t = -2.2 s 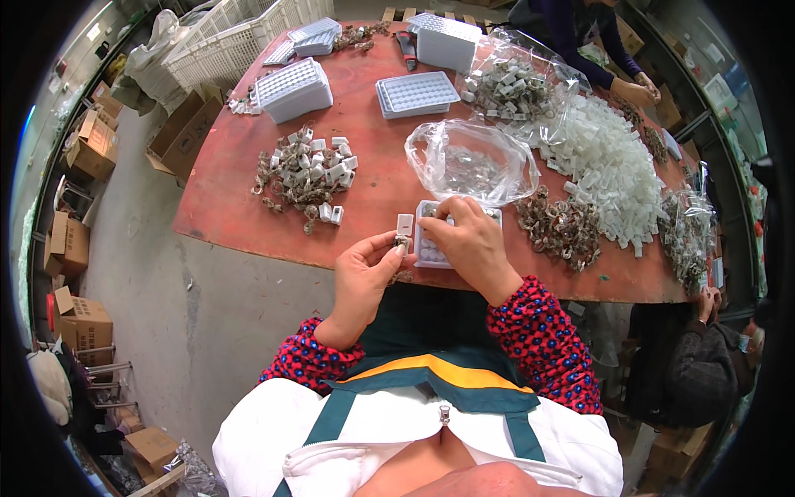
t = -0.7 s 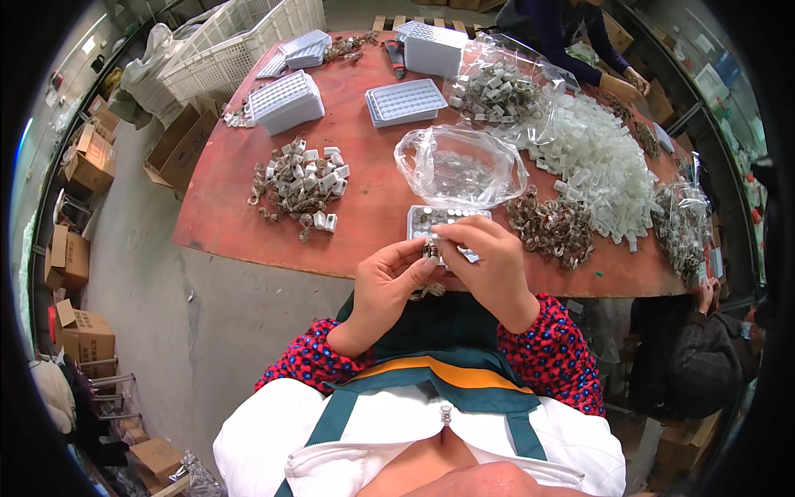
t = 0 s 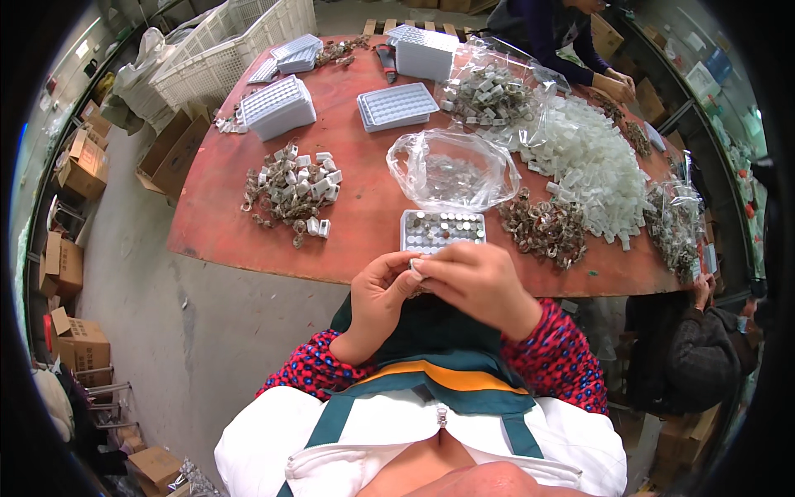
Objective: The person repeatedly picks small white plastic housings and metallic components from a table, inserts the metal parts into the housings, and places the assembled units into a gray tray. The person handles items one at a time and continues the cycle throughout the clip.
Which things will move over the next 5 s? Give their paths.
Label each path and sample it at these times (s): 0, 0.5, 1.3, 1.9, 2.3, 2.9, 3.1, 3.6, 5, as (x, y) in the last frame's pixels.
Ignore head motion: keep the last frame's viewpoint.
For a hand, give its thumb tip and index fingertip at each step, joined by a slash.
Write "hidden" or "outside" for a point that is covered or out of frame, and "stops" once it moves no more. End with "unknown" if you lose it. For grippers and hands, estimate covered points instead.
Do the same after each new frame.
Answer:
white plastic housing with wire: (416, 266) (412, 258) (410, 255) (410, 252) (408, 252) (412, 250) (414, 248) (428, 262) (437, 269)
left hand: (415, 273)/(418, 253) (408, 268)/(412, 241) (405, 264)/(409, 239) (407, 262)/(411, 237) (407, 260)/(410, 237) (394, 246)/(410, 232) (394, 245)/(410, 229) (414, 263)/(428, 242) (425, 266)/(439, 252)
right hand: (432, 279)/(427, 261) (440, 190)/(442, 183) (439, 178)/(439, 172) (456, 169)/(457, 167) (463, 161)/(458, 163) (466, 166)/(465, 162) (458, 203)/(455, 196) (444, 263)/(444, 253) (452, 274)/(447, 262)

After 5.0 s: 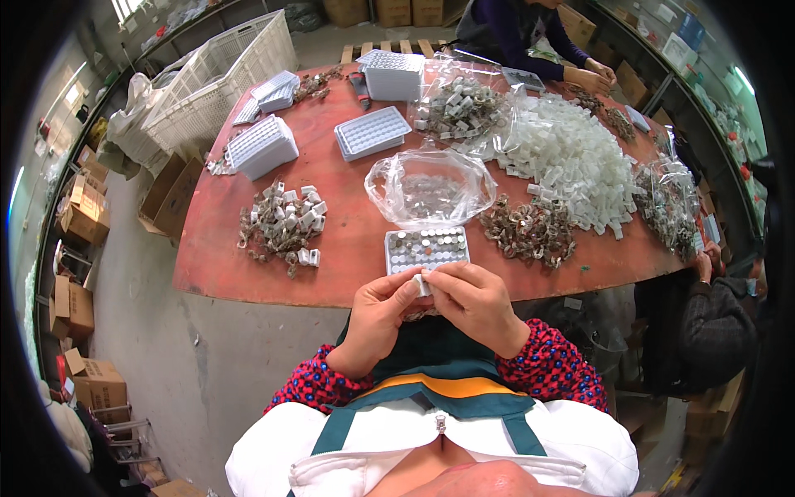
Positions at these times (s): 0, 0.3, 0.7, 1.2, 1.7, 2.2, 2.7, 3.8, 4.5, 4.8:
white plastic housing with wire: (421, 285) (374, 252) hidden hidden hidden hidden hidden hidden hidden hidden
small white plastic housing: hidden hidden hidden (461, 268) (426, 273) (416, 270) (430, 276) (442, 274) (457, 258) (469, 248)
coiled wire metal component: hidden hidden hidden hidden hidden hidden hidden hidden (558, 249) (514, 266)
left hand: (409, 283)/(423, 268) (368, 251)/(371, 234) (298, 192)/(279, 171) (463, 276)/(478, 266) (424, 277)/(434, 265) (434, 269)/(437, 275) (436, 288)/(445, 280) (447, 276)/(460, 268) (481, 262)/(482, 264) (497, 250)/(500, 245)
right hand: (435, 288)/(428, 277) (483, 218)/(485, 208) (526, 167)/(538, 158) (479, 293)/(481, 279) (522, 178)/(520, 170) (548, 190)/(548, 180) (533, 229)/(543, 231) (575, 246)/(585, 239) (569, 240)/(568, 230) (520, 255)/(517, 232)

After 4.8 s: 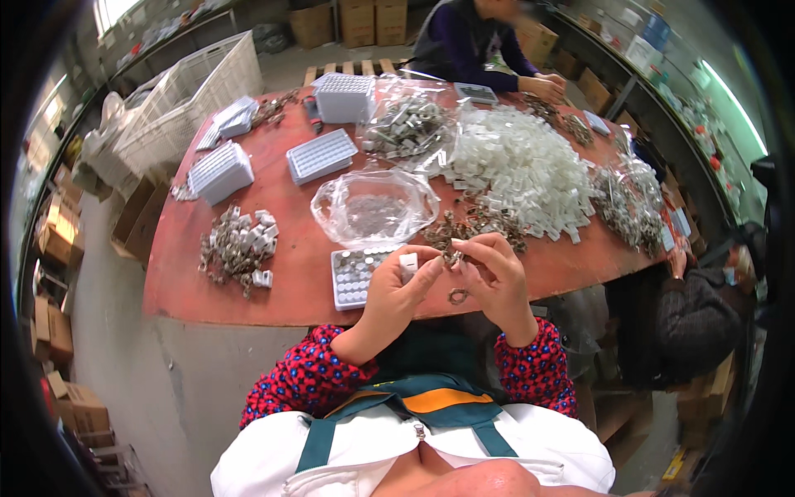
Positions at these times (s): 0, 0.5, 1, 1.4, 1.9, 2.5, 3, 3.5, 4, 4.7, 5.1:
small white plastic housing: (409, 263) (395, 289) (386, 292) (388, 280) (395, 287) (390, 286) (384, 285) (372, 280) (370, 283) (356, 277) (364, 278)
coiled wire metal component: (456, 278) (433, 284) (427, 290) (432, 294) (418, 326) (407, 324) (400, 323) (403, 324) (388, 326) (367, 330) (371, 330)
left hand: (436, 263)/(440, 259) (426, 287)/(435, 271) (420, 293)/(427, 281) (406, 284)/(418, 270) (405, 307)/(406, 274) (397, 306)/(398, 284) (392, 303)/(394, 280) (377, 294)/(382, 275) (369, 295)/(383, 278) (351, 292)/(359, 279) (365, 302)/(368, 281)
right hand: (462, 267)/(455, 245) (442, 288)/(437, 276) (435, 297)/(429, 280) (433, 287)/(433, 273) (418, 298)/(415, 287) (418, 307)/(407, 293) (409, 313)/(399, 296) (396, 310)/(394, 301) (392, 308)/(389, 306) (404, 266)/(398, 258) (375, 295)/(375, 288)

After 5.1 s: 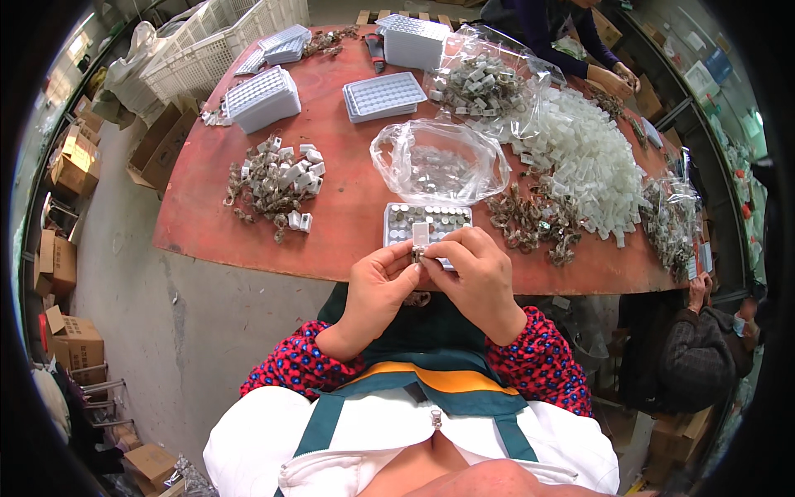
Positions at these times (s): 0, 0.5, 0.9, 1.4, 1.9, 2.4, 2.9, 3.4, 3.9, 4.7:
small white plastic housing: (420, 239) (399, 231) (415, 234) (392, 237) (408, 236) (415, 241) (414, 254) (413, 268) (403, 250) (401, 248)
coiled wire metal component: (417, 297) (395, 289) (410, 294) (387, 293) (404, 294) (403, 298) (412, 297) (415, 308) (408, 288) (407, 287)
left hand: (418, 266)/(422, 242) (400, 252)/(402, 234) (412, 259)/(413, 235) (393, 254)/(395, 237) (406, 258)/(408, 236) (408, 261)/(414, 242) (411, 264)/(418, 238) (416, 281)/(417, 254) (392, 252)/(404, 234) (381, 243)/(401, 230)
right hand: (432, 260)/(435, 253) (437, 229)/(435, 220) (425, 255)/(427, 246) (421, 232)/(421, 223) (420, 254)/(424, 247) (426, 240)/(423, 226) (429, 269)/(425, 254) (424, 283)/(423, 272) (437, 204)/(434, 194) (441, 160)/(437, 158)

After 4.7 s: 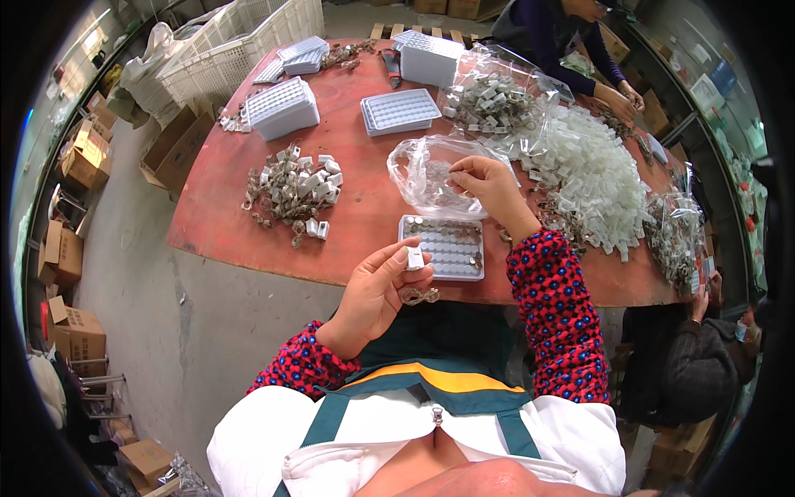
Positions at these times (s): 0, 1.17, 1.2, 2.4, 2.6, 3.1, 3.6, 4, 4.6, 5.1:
small white plastic housing: (415, 257) (419, 253) (419, 253) (438, 272) (438, 271) (492, 244) (533, 221) (467, 276) (448, 277) (452, 271)
coiled wire metal component: (419, 294) (422, 288) (423, 288) (435, 303) (436, 304) hidden hidden hidden hidden hidden
left hand: (396, 252)/(415, 240) (401, 247)/(415, 234) (402, 247)/(416, 234) (428, 270)/(441, 254) (422, 265)/(437, 252) (338, 192)/(335, 169) (458, 247)/(463, 221) (463, 286)/(472, 279) (446, 284)/(456, 274) (450, 277)/(460, 267)
right hand: (453, 175)/(450, 173) (465, 190)/(457, 184) (464, 196)/(455, 190) (453, 270)/(453, 260) (454, 273)/(454, 262) (570, 190)/(567, 183) (550, 211)/(546, 204) (540, 198)/(541, 195) (486, 209)/(493, 201) (545, 183)/(548, 173)

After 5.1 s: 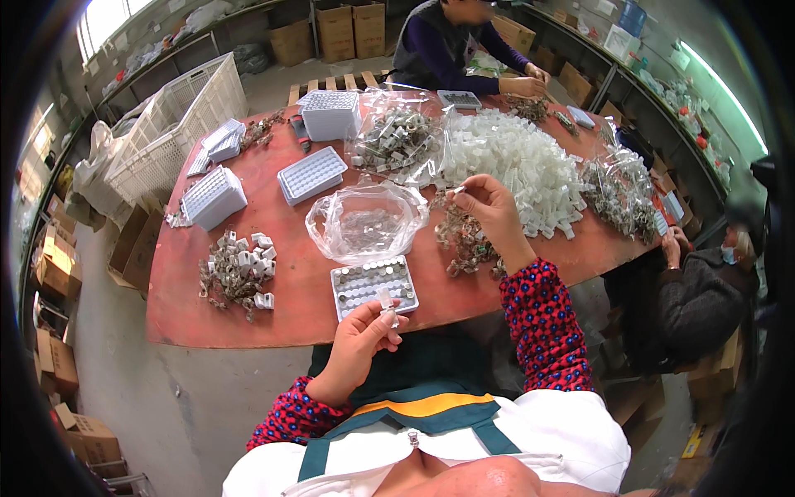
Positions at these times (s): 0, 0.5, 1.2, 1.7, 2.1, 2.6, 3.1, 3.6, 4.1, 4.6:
small white plastic housing: (388, 307) (370, 294) (407, 266) (403, 288) (393, 285) (395, 294) (395, 295) (389, 294) (378, 283) (374, 286)
coiled wire metal component: (452, 203) (493, 191) (451, 279) (444, 293) (448, 306) (445, 298) (441, 301) (438, 315) (398, 289) (388, 292)
left hand: (386, 313)/(396, 301) (375, 301)/(381, 294) (432, 267)/(436, 260) (425, 282)/(423, 281) (415, 281)/(424, 281) (408, 312)/(408, 281) (408, 315)/(406, 286) (404, 311)/(404, 290) (390, 299)/(393, 282) (383, 302)/(385, 275)
right hand: (456, 198)/(457, 187) (496, 181)/(489, 176) (467, 255)/(458, 248) (438, 300)/(434, 276) (448, 295)/(435, 279) (429, 302)/(426, 293) (418, 307)/(414, 300) (417, 318)/(410, 302) (413, 304)/(415, 286) (406, 304)/(403, 301)

